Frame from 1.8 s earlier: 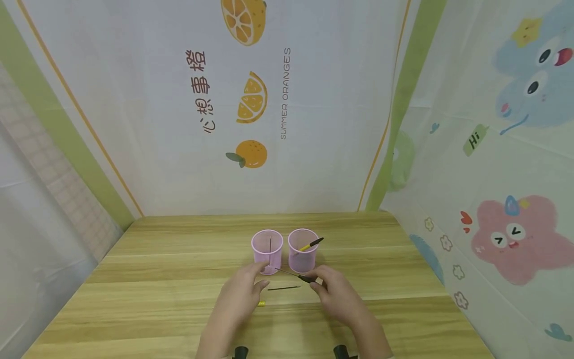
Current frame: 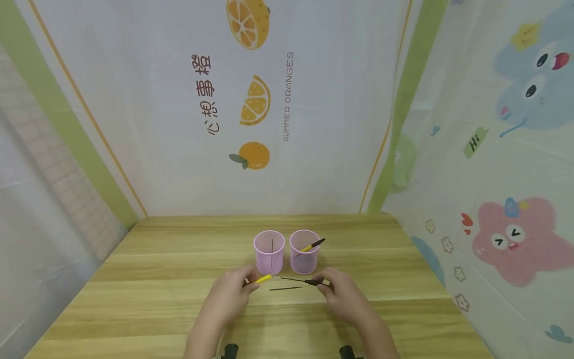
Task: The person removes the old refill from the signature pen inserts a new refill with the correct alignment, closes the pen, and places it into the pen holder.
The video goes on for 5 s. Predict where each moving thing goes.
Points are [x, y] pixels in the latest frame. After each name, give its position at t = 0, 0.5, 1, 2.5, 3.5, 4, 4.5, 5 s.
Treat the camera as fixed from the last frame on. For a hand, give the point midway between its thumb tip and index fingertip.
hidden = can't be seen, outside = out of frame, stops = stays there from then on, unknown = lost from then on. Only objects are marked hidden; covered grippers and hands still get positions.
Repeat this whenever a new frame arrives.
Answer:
yellow pen barrel: [263, 279] [267, 284] [276, 286] [284, 270] [280, 270] stops
black pen grip tip: [313, 282] [312, 285] [300, 284] [303, 269] [298, 269] stops
left hand: [254, 287] [259, 290] [266, 288] [275, 273] [272, 273] stops
right hand: [310, 287] [309, 289] [302, 285] [304, 272] [302, 274] [303, 272] [305, 274] [300, 272]

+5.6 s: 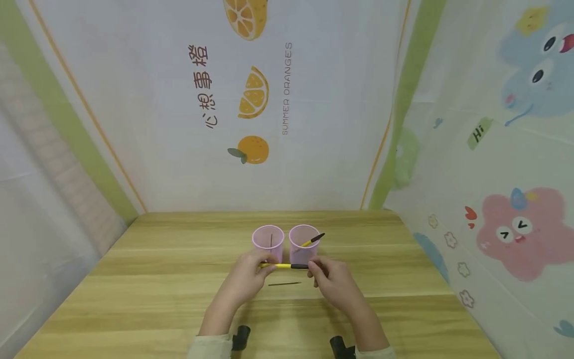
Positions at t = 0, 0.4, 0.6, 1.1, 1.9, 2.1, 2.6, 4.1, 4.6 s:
yellow pen barrel: [282, 266] [284, 267] [284, 267] [284, 266] [285, 267] [285, 266] [288, 250] [303, 244] [304, 244]
black pen grip tip: [300, 266] [300, 267] [301, 267] [300, 266] [296, 270] [295, 268] [303, 246] [306, 238] [309, 238]
right hand: [303, 269] [306, 270] [307, 272] [304, 270] [305, 271] [304, 269] [313, 245] [313, 235] [314, 238]

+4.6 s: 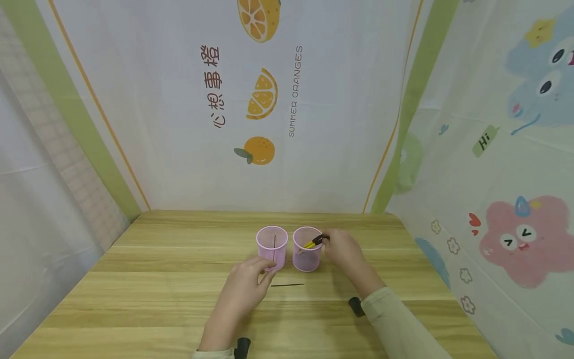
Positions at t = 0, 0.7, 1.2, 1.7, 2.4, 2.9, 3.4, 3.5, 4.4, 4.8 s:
black pen grip tip: [318, 238] [306, 242] stops
yellow pen barrel: [310, 247] [310, 240] [311, 237] [310, 255] [291, 263] [287, 265] [287, 266] [287, 264] [289, 247] [287, 250]
black pen grip tip: [319, 241] [323, 231] [328, 229] [331, 249] [315, 258] [309, 265] [308, 267] [307, 265] [310, 246] [308, 246]
left hand: [270, 270] [272, 266] [269, 252] [267, 262] [278, 263] [274, 268] [273, 267] [273, 266] [276, 250] [275, 253]
right hand: [318, 240] [321, 229] [328, 226] [332, 248] [315, 258] [309, 265] [308, 271] [308, 270] [311, 250] [311, 253]

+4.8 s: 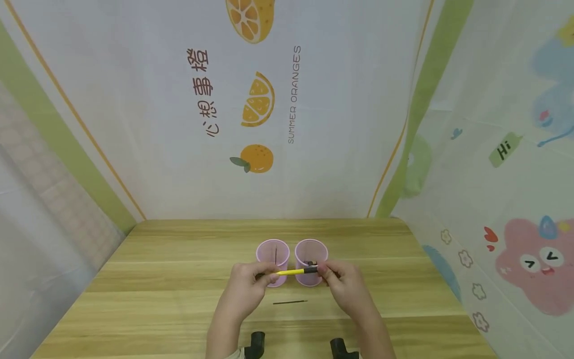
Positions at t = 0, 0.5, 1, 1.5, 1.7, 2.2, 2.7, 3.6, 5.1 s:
yellow pen barrel: [289, 272] [290, 267] [292, 274] [292, 276] [291, 273] [286, 279] [284, 280] [284, 283] [282, 289]
black pen grip tip: [311, 269] [314, 266] [315, 271] [313, 274] [312, 272] [309, 279] [306, 280] [306, 283] [303, 297]
left hand: [276, 275] [279, 271] [278, 279] [280, 280] [278, 278] [273, 280] [272, 281] [272, 286] [270, 288]
right hand: [314, 273] [317, 268] [319, 274] [316, 278] [313, 276] [314, 281] [304, 283] [307, 287] [298, 301]

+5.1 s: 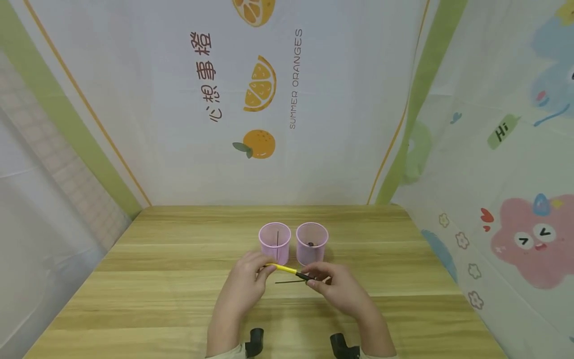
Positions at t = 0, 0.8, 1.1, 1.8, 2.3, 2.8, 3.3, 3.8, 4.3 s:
yellow pen barrel: [283, 268] [278, 263] [274, 263] [264, 252] [263, 256] [271, 277] [265, 289] [256, 299] [254, 299]
black pen grip tip: [304, 276] [316, 268] [318, 264] [317, 264] [318, 265] [318, 268] [318, 270] [315, 275] [311, 276]
left hand: [272, 267] [263, 262] [262, 261] [257, 260] [259, 264] [258, 282] [247, 291] [239, 297] [240, 298]
right hand: [299, 280] [313, 270] [314, 267] [314, 267] [314, 268] [316, 272] [315, 274] [311, 278] [307, 279]

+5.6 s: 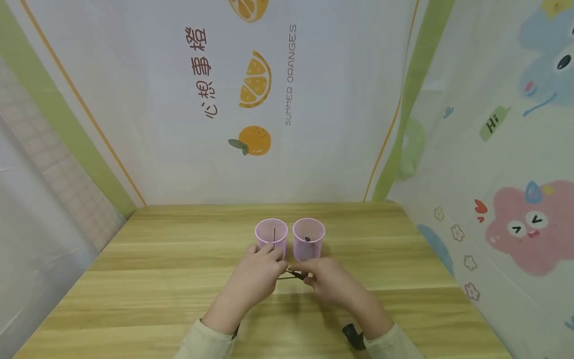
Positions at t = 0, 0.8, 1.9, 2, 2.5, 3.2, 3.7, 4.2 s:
black pen grip tip: [300, 275] [308, 276] [317, 278] [317, 278] [317, 279] stops
left hand: [278, 272] [269, 270] [270, 271] [271, 272] [273, 272] [275, 259] [263, 238] [268, 232]
right hand: [292, 277] [303, 277] [310, 279] [311, 279] [312, 281] stops

